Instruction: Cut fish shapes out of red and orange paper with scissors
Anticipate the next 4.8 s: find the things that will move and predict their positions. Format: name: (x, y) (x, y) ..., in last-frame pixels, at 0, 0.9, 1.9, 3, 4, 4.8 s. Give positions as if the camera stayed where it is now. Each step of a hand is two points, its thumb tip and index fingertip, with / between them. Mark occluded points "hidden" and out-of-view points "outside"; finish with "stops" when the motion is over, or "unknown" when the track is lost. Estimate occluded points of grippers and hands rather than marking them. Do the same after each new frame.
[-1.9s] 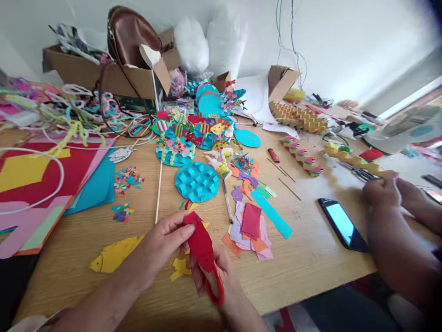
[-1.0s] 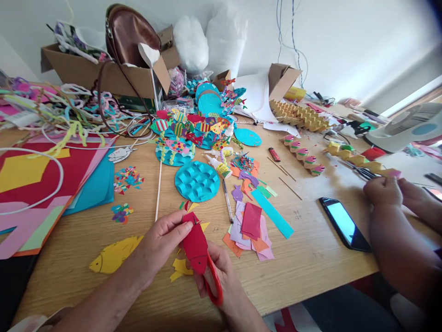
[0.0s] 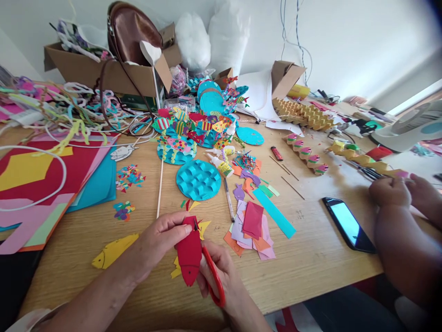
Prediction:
red-handled scissors: (210, 264) (207, 266) (209, 267) (214, 268) (215, 273) (217, 272)
red paper fish: (189, 251) (178, 254) (172, 261) (177, 262) hidden (169, 266)
left hand: (193, 227)/(194, 237) (193, 231)/(187, 242) (191, 238)/(183, 250) (194, 239)/(190, 249) unknown
right hand: (199, 252)/(197, 273) (195, 257)/(201, 281) (192, 263)/(214, 282) (197, 262)/(215, 283) (199, 269)/(222, 280) (201, 272)/(224, 282)

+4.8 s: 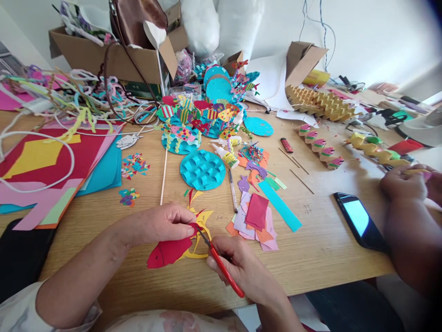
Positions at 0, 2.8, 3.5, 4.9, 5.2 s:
red-handled scissors: (218, 259) (214, 241) (213, 241) (211, 242) (210, 244)
red paper fish: (171, 250) hidden (178, 211) (174, 209) (172, 204)
right hand: (202, 257)/(224, 269) (206, 229)/(204, 251) (202, 228)/(206, 250) (203, 232)/(205, 253) (202, 234)/(204, 256)

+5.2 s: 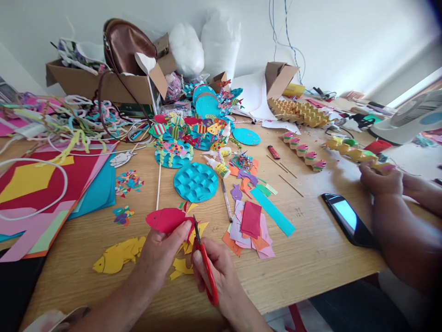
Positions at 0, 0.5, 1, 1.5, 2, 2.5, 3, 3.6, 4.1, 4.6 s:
red-handled scissors: (204, 257) (202, 266) (213, 273) (177, 243) (156, 233) (173, 236) (222, 249) (263, 200) (265, 198) (301, 208)
red paper fish: (166, 219) (154, 221) (100, 222) (132, 244) (115, 250) (124, 253) (120, 255) (115, 258) stops
red paper rectangle: (251, 219) (251, 219) (251, 219) (251, 219) (251, 219) (251, 219) (251, 219) (251, 219) (250, 218) (263, 212)
left hand: (188, 221)/(188, 229) (178, 226)/(175, 227) (133, 233)/(127, 233) (155, 253)/(149, 257) (109, 244)/(109, 246) (112, 249)/(117, 249) (144, 260)/(141, 271) (195, 247)/(208, 250) (165, 270)/(192, 252) (182, 249)/(199, 238)
right hand: (195, 247)/(200, 270) (186, 261)/(204, 280) (202, 268)/(215, 281) (147, 261)/(164, 246) (139, 249)/(147, 242) (164, 246)/(167, 241) (214, 255)/(218, 255) (262, 209)/(258, 200) (262, 208)/(261, 204) (279, 214)/(284, 211)

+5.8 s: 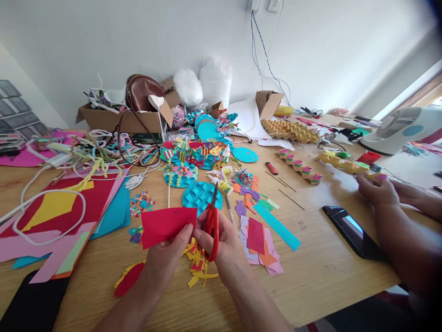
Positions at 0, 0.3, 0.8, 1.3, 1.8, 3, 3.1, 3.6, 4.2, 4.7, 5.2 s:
red-handled scissors: (213, 223) (197, 251) (192, 254) (193, 253) (195, 253) (196, 253) (196, 253) (198, 252) stops
red paper rectangle: (168, 226) (152, 219) (153, 219) (156, 220) (159, 220) (160, 218) (160, 218) (163, 221) (163, 219) (163, 218) (167, 220)
left hand: (190, 224)/(185, 223) (179, 214)/(177, 227) (177, 212)/(182, 226) (180, 214)/(183, 223) (177, 215)/(181, 225) (181, 216)/(182, 228) (180, 216)/(183, 227) (184, 217)/(186, 226) (181, 215)/(183, 221) (182, 216)/(184, 225) (185, 218)/(187, 231)
right hand: (190, 230)/(200, 225) (184, 241)/(194, 259) (178, 241)/(188, 262) (181, 238)/(188, 263) (183, 237)/(194, 261) (186, 240)/(189, 264) (186, 241)/(189, 265) (189, 239)/(189, 263) stops

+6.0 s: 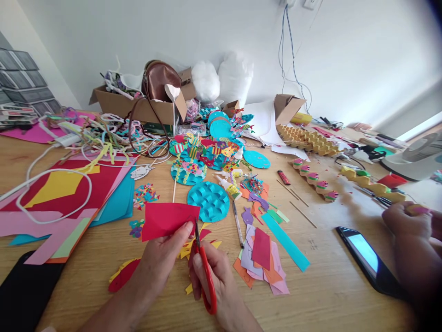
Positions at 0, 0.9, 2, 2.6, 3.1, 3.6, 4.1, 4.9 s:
right hand: (195, 248)/(195, 274) (190, 251)/(193, 279) (192, 250)/(192, 275) (192, 250)/(194, 278) (186, 251)/(194, 279) (188, 253)/(195, 280) (186, 250)/(194, 280) (183, 255)/(193, 280)

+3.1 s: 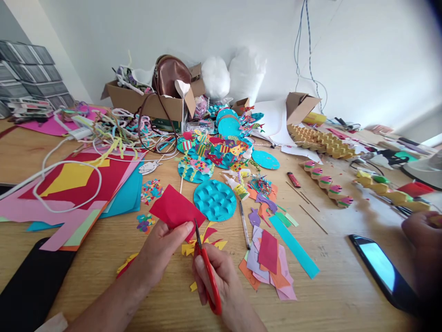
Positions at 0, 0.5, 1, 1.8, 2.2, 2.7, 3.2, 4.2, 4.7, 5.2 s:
red paper rectangle: (176, 209) (178, 213) (177, 214) (176, 212) (178, 214) (176, 215) (176, 216) (176, 219) (179, 219) (182, 223)

